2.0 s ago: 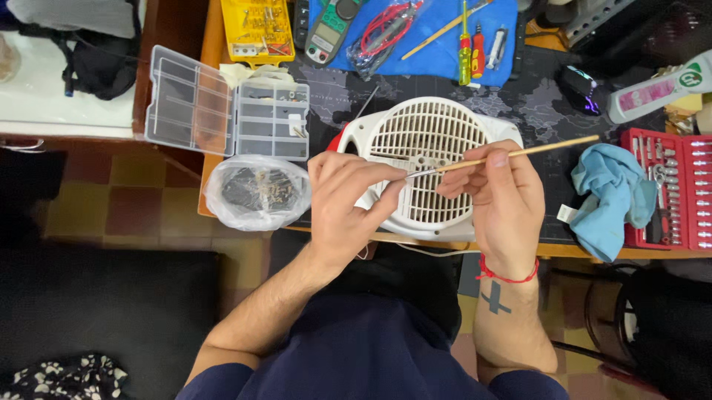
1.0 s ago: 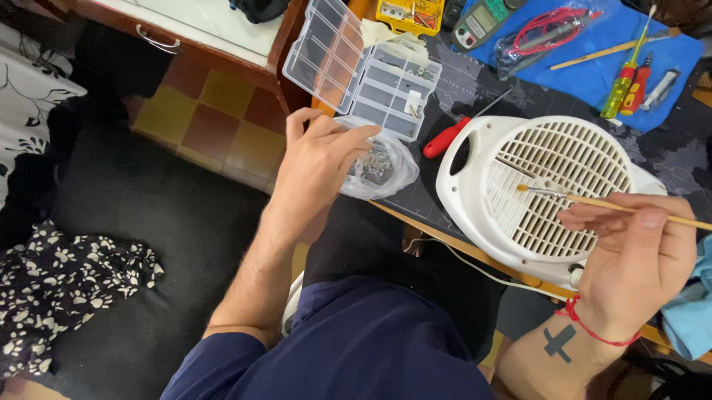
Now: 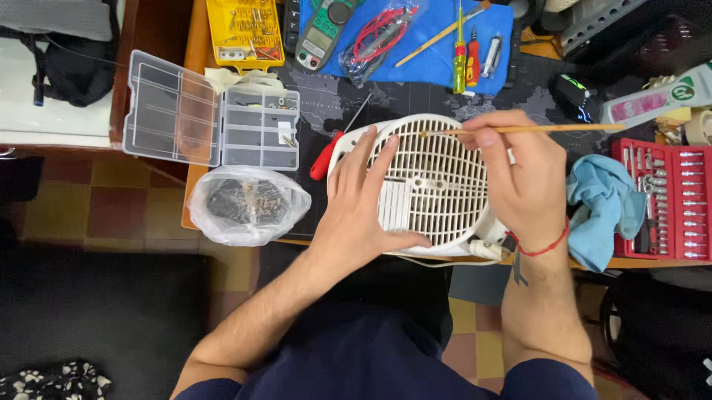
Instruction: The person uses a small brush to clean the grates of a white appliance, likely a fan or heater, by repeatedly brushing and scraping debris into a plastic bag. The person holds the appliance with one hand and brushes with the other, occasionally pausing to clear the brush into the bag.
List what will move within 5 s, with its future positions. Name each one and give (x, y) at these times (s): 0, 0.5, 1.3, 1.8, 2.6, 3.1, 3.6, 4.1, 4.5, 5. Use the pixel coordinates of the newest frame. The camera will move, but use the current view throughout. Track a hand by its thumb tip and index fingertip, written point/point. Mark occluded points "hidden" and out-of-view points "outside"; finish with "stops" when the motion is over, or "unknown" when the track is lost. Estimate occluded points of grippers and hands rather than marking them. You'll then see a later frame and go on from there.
thin wooden paintbrush: (523, 129) (480, 129) (489, 122) (479, 128) (476, 141) (459, 143) (454, 142) (506, 113) (507, 132) (479, 141)
right hand: (487, 127)/(469, 127) (443, 133)/(435, 135) (454, 132)/(445, 142) (444, 135)/(433, 141) (442, 150)/(435, 155) (427, 155)/(427, 159) (426, 155)/(426, 159) (476, 124)/(460, 137) (471, 140)/(456, 145) (444, 152)/(437, 160)

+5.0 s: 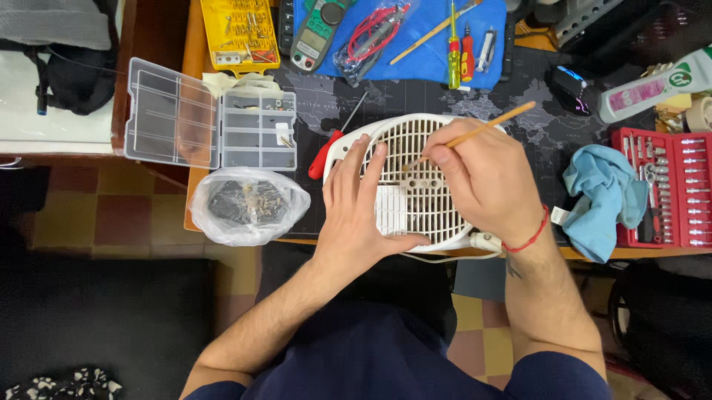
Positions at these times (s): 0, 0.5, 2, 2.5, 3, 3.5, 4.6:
thin wooden paintbrush: (471, 133) (475, 131) (458, 151) (465, 153) (502, 146) (511, 150) (458, 199)
left hand: (430, 243)/(379, 149) (428, 243)/(378, 149) (429, 241)/(380, 150) (429, 242)/(378, 150) (427, 240)/(380, 149) (417, 218)/(379, 142) (276, 208)/(280, 206)
right hand: (436, 146)/(430, 154) (441, 138)/(429, 146) (426, 163)/(422, 163) (431, 161)/(424, 164) (464, 153)/(446, 160) (491, 146)/(471, 157) (432, 198)/(424, 197)

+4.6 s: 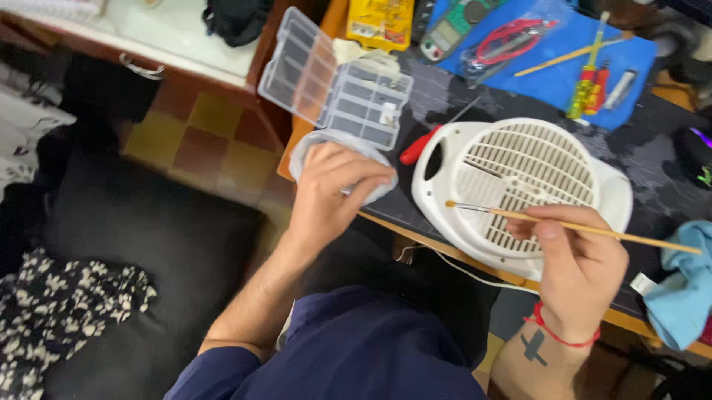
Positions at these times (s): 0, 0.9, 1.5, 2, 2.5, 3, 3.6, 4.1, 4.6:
thin wooden paintbrush: (573, 227) (616, 215) (643, 196) (670, 185) (619, 141) (604, 141) (596, 123) (667, 109) (600, 138)
left hand: (388, 177)/(392, 177) (393, 171)/(396, 151) (503, 243)/(492, 138) (503, 245)/(490, 147) stops
right hand: (544, 217)/(532, 214) (604, 204)/(595, 192) (594, 184)/(569, 181) (612, 177)/(585, 177) (580, 137)/(565, 135) (566, 140)/(554, 139) (561, 138)/(547, 143) (616, 122)/(589, 125) (568, 144)/(554, 141)

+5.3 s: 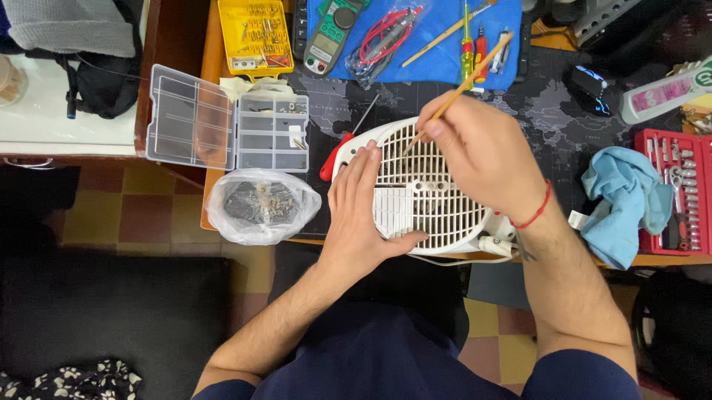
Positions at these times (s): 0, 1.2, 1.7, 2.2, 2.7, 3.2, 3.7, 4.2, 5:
thin wooden paintbrush: (459, 91) (473, 80) (538, 91) (521, 155) (503, 188) (514, 193) (529, 185) (541, 166) (493, 143)
left hand: (425, 237)/(375, 153) (424, 237)/(373, 153) (423, 226)/(371, 146) (410, 204)/(399, 159) (391, 198)/(396, 196) (283, 193)/(286, 198) (265, 192)/(276, 168) (416, 238)/(378, 135) (428, 248)/(379, 153)
right hand: (435, 120)/(423, 127) (446, 109)/(431, 118) (489, 107)/(477, 110) (503, 161)/(490, 159) (479, 193)/(468, 189) (474, 188)/(466, 185) (490, 177)/(487, 171) (503, 162)/(499, 157) (444, 148)/(440, 152)

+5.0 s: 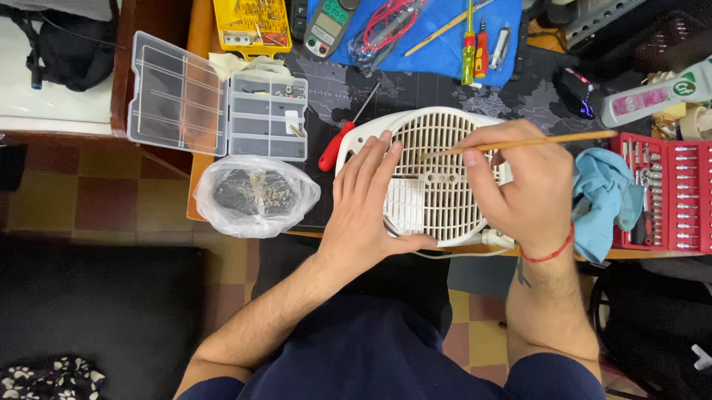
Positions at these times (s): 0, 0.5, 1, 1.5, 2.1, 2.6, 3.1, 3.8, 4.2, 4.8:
thin wooden paintbrush: (520, 143) (487, 147) (491, 150) (511, 181) (498, 170) (501, 148) (488, 137) (554, 140) (534, 158) (511, 172)
left hand: (437, 244)/(396, 147) (436, 247)/(396, 147) (435, 247)/(396, 147) (437, 242)/(398, 146) (436, 243)/(397, 147) (436, 244)/(398, 149) (438, 245)/(401, 148) (434, 239)/(395, 140) (427, 205)/(417, 157) (404, 193)/(405, 191)
right hand: (470, 146)/(462, 149) (450, 151)/(447, 152) (452, 156)/(452, 157) (473, 162)/(460, 157) (465, 161)/(456, 159) (467, 154)/(460, 155) (455, 146)/(449, 148) (512, 143)/(505, 145) (505, 165)/(504, 162) (492, 174)/(482, 174)

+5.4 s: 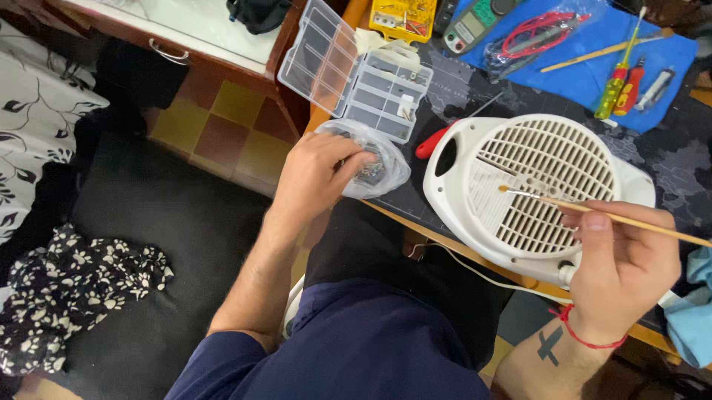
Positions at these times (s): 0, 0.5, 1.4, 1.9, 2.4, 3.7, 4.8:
thin wooden paintbrush: (607, 216) (635, 213) outside (697, 197) (616, 193) (606, 212) (648, 225)
left hand: (373, 157)/(361, 162) (366, 143)/(387, 135) (512, 261)/(513, 135) (528, 261)/(519, 137) (524, 260)/(514, 141) (530, 259)/(519, 141) (531, 259)/(520, 143)
right hand: (595, 210)/(597, 204) (612, 202)/(618, 202) (689, 207)/(681, 204) (647, 181)/(630, 174) (574, 176)/(563, 174) (578, 192)/(566, 186) (611, 198)/(589, 188)

